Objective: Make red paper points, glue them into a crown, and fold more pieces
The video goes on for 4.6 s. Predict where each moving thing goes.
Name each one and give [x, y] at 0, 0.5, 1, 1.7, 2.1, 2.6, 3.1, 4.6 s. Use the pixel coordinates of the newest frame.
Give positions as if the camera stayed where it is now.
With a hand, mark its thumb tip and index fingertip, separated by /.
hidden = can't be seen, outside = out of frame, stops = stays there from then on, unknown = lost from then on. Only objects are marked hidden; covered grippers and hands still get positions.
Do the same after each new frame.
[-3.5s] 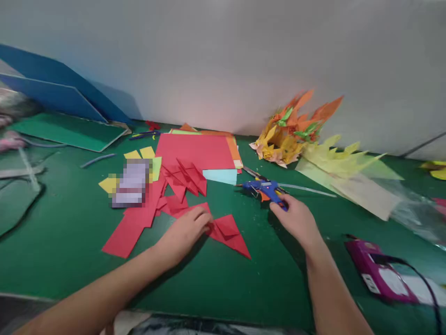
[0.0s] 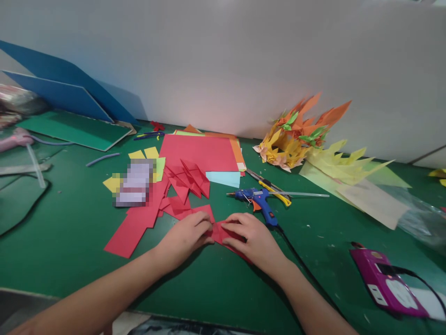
chain of red paper points: [201, 218] [201, 218] [201, 218] [199, 218] [198, 216] [197, 213] [208, 229] [186, 183]
folded red paper point: [194, 179] [194, 179] [194, 179] [194, 179] [194, 179] [194, 179] [194, 179] [231, 216]
left hand: [212, 236]/[209, 237] [215, 235]/[215, 231] [217, 234]/[216, 229] [213, 235]/[217, 231] [211, 239]/[216, 225] [216, 229]/[216, 230] [226, 244]/[224, 248] [194, 192]/[195, 197]
right hand: [222, 237]/[217, 228] [223, 238]/[218, 230] [224, 239]/[218, 232] [217, 246]/[218, 231] [216, 238]/[214, 229] [220, 234]/[218, 234] [196, 198]/[199, 168] [247, 233]/[227, 213]

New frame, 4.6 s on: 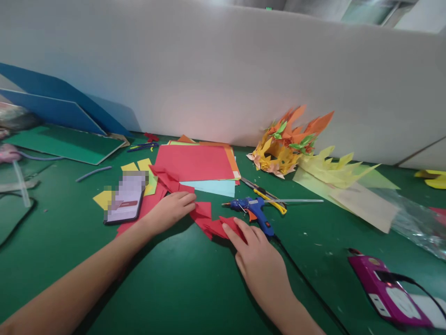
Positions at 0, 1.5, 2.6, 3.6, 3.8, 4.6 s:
folded red paper point: [229, 228] [244, 221] [234, 245] [220, 247] stops
left hand: [189, 204]/[191, 209] [197, 216]/[206, 217] [198, 221]/[198, 227] [205, 241]/[199, 231] [205, 240]/[200, 231] [206, 232]/[204, 229]
right hand: [245, 246]/[223, 225] [254, 225]/[253, 209] [234, 231]/[225, 224] [214, 231]/[203, 230] [214, 232]/[205, 219] [213, 233]/[204, 218]

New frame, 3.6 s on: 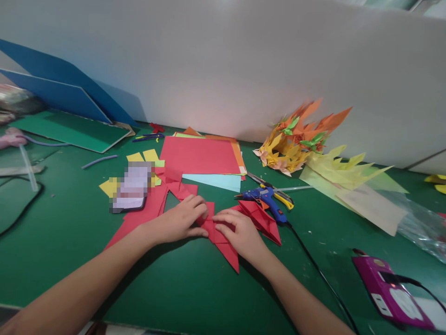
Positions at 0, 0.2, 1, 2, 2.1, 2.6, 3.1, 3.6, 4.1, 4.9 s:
blue hot glue gun: [264, 197] [264, 197] [264, 197] [273, 188] [276, 186] [240, 216] [236, 218] [238, 221] [241, 225] [269, 191]
left hand: [209, 233]/[203, 223] [209, 232]/[204, 223] [211, 225]/[208, 222] [206, 221]/[207, 222] [206, 221]/[205, 223] [203, 224]/[204, 223] [200, 225]/[204, 224] [199, 225]/[203, 223] [204, 225]/[207, 219] [204, 225]/[208, 224]
right hand: [218, 224]/[208, 222] [218, 225]/[210, 211] [218, 226]/[209, 210] [273, 203]/[274, 197] [272, 203]/[271, 194] [241, 226]/[239, 228] [236, 226]/[244, 233] [237, 229]/[246, 235] [240, 233]/[246, 236] [270, 196]/[271, 201]

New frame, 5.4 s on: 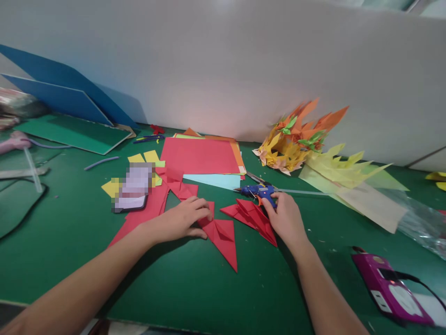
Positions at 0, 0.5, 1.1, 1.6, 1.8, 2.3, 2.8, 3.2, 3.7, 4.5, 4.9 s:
chain of red paper points: [187, 195] [191, 193] [195, 190] stops
folded red paper point: [224, 239] [222, 240] [212, 219] stops
folded red paper point: [252, 217] [252, 217] [252, 217] [252, 217] [252, 217] [250, 216] [241, 213] [235, 215] [236, 238] [233, 246] [231, 249]
left hand: [207, 235]/[208, 224] [208, 223]/[210, 224] [197, 207]/[204, 207] [202, 212]/[210, 215] [208, 215]/[208, 217] [209, 214]/[212, 218] [208, 213]/[211, 218] [204, 216]/[207, 220] [203, 217]/[207, 220] [213, 236]/[208, 222] [211, 234]/[208, 222]
right hand: [265, 196]/[269, 198] [217, 253]/[217, 239] [206, 245]/[206, 219] [256, 204]/[242, 194] [260, 204]/[252, 199] [260, 210]/[254, 205] [244, 216]/[245, 223] [244, 211]/[246, 218] [232, 225]/[228, 222] [229, 228]/[217, 224] [227, 231]/[215, 226]

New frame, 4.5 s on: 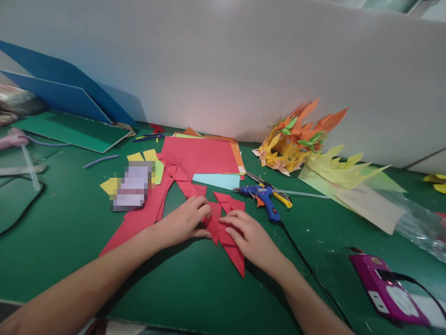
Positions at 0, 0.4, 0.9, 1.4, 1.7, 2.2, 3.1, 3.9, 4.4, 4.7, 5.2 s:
blue hot glue gun: [261, 195] [261, 195] [261, 195] [261, 195] [261, 195] [262, 195] [261, 191] [241, 217] [242, 218] [242, 220] [254, 199]
left hand: [212, 236]/[207, 222] [210, 234]/[207, 222] [211, 234]/[209, 222] [214, 232]/[210, 221] [212, 229]/[212, 224] [213, 222]/[212, 229] [211, 222]/[212, 226] [200, 226]/[208, 225] [201, 226]/[207, 225] [203, 226]/[208, 224] [206, 226]/[209, 225]
right hand: [228, 227]/[216, 223] [225, 231]/[214, 226] [225, 233]/[218, 223] [225, 233]/[218, 225] [224, 233]/[215, 226] [266, 200]/[269, 202] [260, 203]/[266, 213] [239, 223]/[243, 224] [238, 226]/[244, 223] [239, 228]/[244, 227] [255, 205]/[257, 206]

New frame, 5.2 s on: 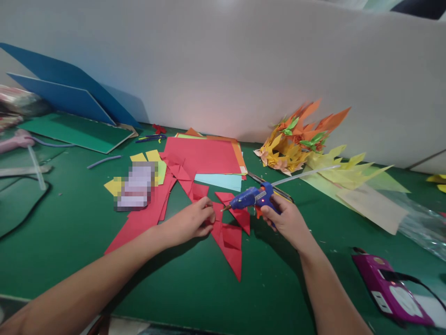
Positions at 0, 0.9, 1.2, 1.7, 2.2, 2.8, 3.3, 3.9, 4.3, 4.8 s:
chain of red paper points: [198, 192] [198, 192] [198, 192] [198, 192] [198, 192] [193, 188] [191, 185] stops
folded red paper point: [217, 215] [217, 215] [217, 215] [217, 215] [217, 215] [205, 203] [201, 196] stops
folded red paper point: [231, 245] [231, 245] [231, 245] [231, 245] [231, 245] [215, 234] [211, 224] stops
folded red paper point: [240, 214] [240, 214] [240, 214] [234, 207] [243, 206] [243, 218] [239, 221] [238, 230] [241, 234] [236, 248]
left hand: [208, 225]/[211, 225] [216, 239]/[214, 228] [218, 239]/[214, 227] [219, 241]/[216, 226] [218, 236]/[217, 228] [209, 222]/[210, 215] [202, 209]/[207, 217] [209, 220]/[213, 219] [209, 219]/[207, 222] [211, 232]/[206, 223]
right hand: [257, 204]/[260, 206] [260, 200]/[262, 199] [252, 201]/[250, 201] [240, 212]/[237, 210] [250, 208]/[255, 212] [246, 214]/[254, 221] [237, 221]/[246, 226] [234, 224]/[244, 231] [235, 224]/[236, 218] [226, 234]/[220, 228]

